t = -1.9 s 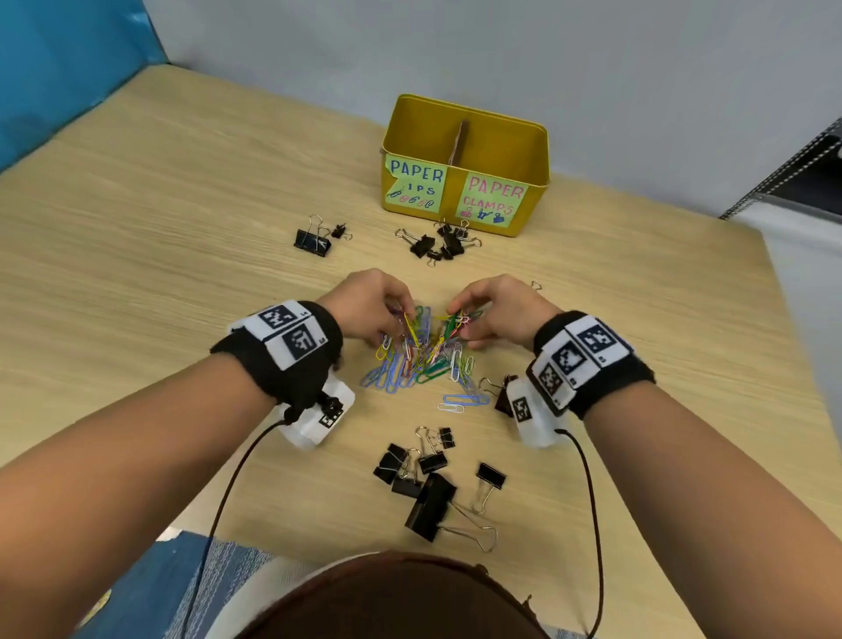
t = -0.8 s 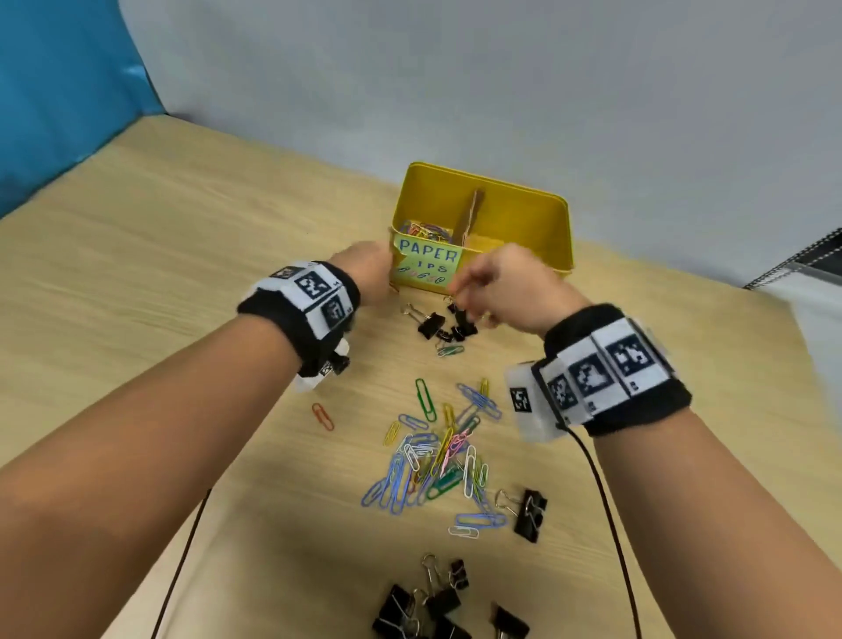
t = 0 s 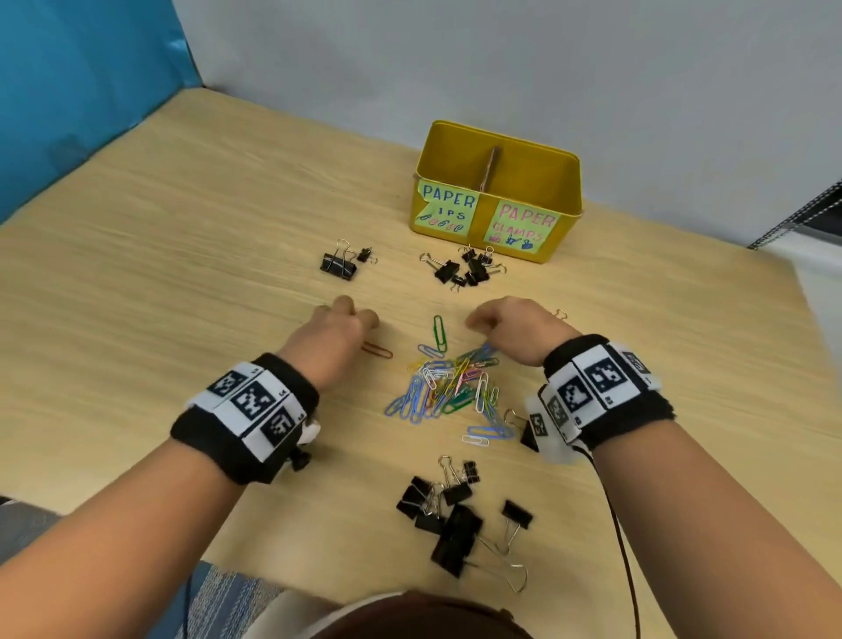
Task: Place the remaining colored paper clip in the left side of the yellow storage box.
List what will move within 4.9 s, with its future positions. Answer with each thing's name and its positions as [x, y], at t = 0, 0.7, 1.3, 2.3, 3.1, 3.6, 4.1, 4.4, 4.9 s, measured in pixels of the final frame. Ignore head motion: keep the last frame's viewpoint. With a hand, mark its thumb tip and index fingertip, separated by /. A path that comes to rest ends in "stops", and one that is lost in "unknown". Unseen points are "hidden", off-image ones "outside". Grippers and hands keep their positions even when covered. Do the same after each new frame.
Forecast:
bunch of colored paper clips: [446, 385] [447, 380] [449, 365] [452, 175] hidden hidden hidden hidden hidden
bunch of colored paper clips: hidden hidden hidden [456, 370] [461, 384] [460, 386] [458, 373] [470, 321] [466, 129]
left hand: [341, 342]/[375, 324] [430, 415]/[444, 344] [416, 356]/[429, 348] [423, 174]/[439, 153] [386, 408]/[412, 389] [440, 397]/[460, 358] [441, 372]/[444, 361] [434, 333]/[439, 327] [468, 156]/[454, 153]
right hand: [494, 334]/[466, 324] [455, 430]/[453, 349] [481, 371]/[474, 366] [490, 150]/[467, 154] [485, 444]/[473, 371] [459, 427]/[465, 361] [469, 386]/[463, 374] [480, 339]/[476, 332] [465, 147]/[464, 137]

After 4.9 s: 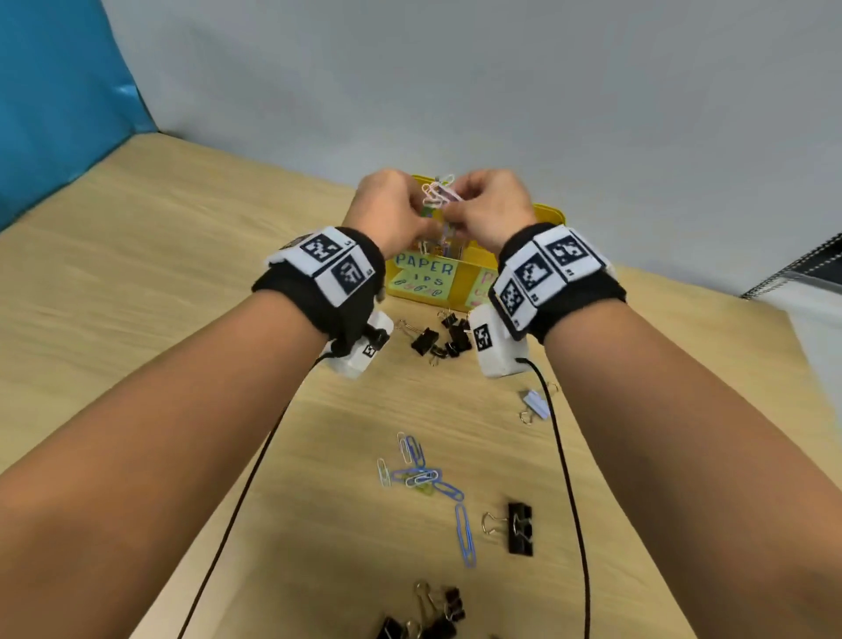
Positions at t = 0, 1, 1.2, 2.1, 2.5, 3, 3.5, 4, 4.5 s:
bunch of blue paper clips: [424, 480] [430, 506] [427, 507] [420, 505] [407, 499] [426, 496] [442, 470] [447, 274] hidden
left hand: [444, 223]/[429, 217] [380, 478]/[403, 473] [381, 483]/[393, 478] [383, 457]/[409, 433] [387, 462]/[385, 451] [402, 476]/[409, 463] [392, 496]/[397, 476] [405, 297]/[405, 291] [434, 213]/[429, 197]
right hand: [440, 212]/[439, 204] [473, 554]/[456, 494] [462, 544]/[461, 498] [458, 530]/[447, 511] [415, 525]/[409, 477] [438, 507]/[435, 484] [448, 492]/[445, 468] [444, 295]/[454, 285] [447, 216]/[448, 203]

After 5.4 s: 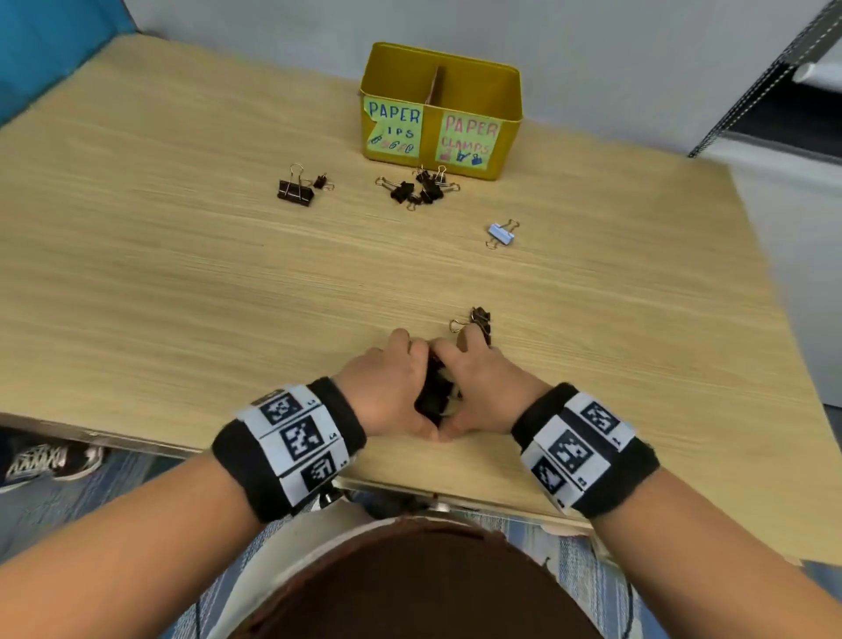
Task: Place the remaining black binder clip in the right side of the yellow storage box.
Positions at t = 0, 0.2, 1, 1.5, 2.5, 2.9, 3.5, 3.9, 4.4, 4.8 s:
bunch of black binder clips with a large one: [435, 386] [428, 354] [401, 286] [411, 246] [461, 105] [461, 105] [461, 105] [461, 105] hidden hidden
medium black binder clip: [480, 324] [479, 313] [470, 298] [466, 315] hidden hidden hidden hidden hidden hidden
small black binder clip: [477, 390] [477, 390] [477, 390] [477, 390] [477, 390] [415, 251] [438, 250] [476, 216] [508, 3] hidden
pair of black binder clips: [297, 192] [297, 192] [297, 192] [297, 192] hidden hidden [331, 186] [399, 123] hidden hidden
left hand: [442, 433]/[426, 356] [431, 387]/[424, 329] [398, 315]/[404, 263] [406, 272]/[412, 222] [391, 150]/[389, 119] [324, 213]/[333, 187] [340, 197]/[338, 180] [416, 132]/[411, 109] [465, 49]/[460, 40] [433, 209]/[412, 174]
right hand: [438, 438]/[425, 350] [438, 384]/[431, 327] [468, 267]/[454, 257] [456, 299]/[443, 290] [496, 95]/[490, 96] [411, 254]/[439, 219] [433, 256]/[425, 257] [475, 218]/[467, 223] [499, 26]/[491, 28] [441, 136]/[424, 127]

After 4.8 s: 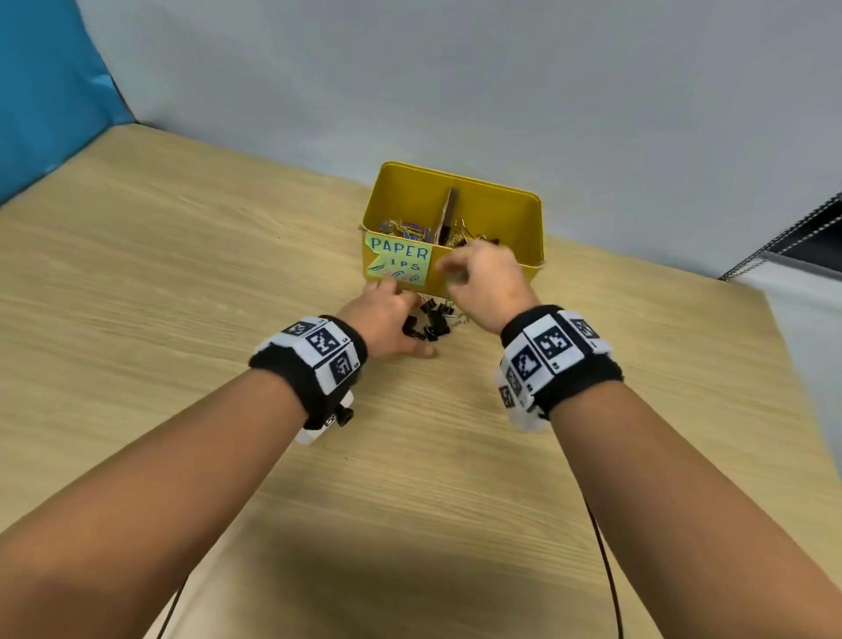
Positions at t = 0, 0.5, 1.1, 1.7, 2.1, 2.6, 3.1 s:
bunch of small black binder clips: [430, 320] [426, 329] [429, 339] [429, 351] [440, 352] [481, 374] [537, 199]
left hand: [437, 353]/[416, 301] [414, 332]/[424, 314] [403, 334]/[414, 333] [393, 346]/[419, 326] [408, 350]/[416, 338] [459, 264]/[464, 252] [484, 238]/[489, 203]
right hand: [451, 277]/[433, 262] [431, 340]/[423, 311] [447, 345]/[427, 324] [423, 356]/[431, 339] [439, 352]/[433, 341] [475, 361]/[476, 355] [542, 186]/[537, 174]

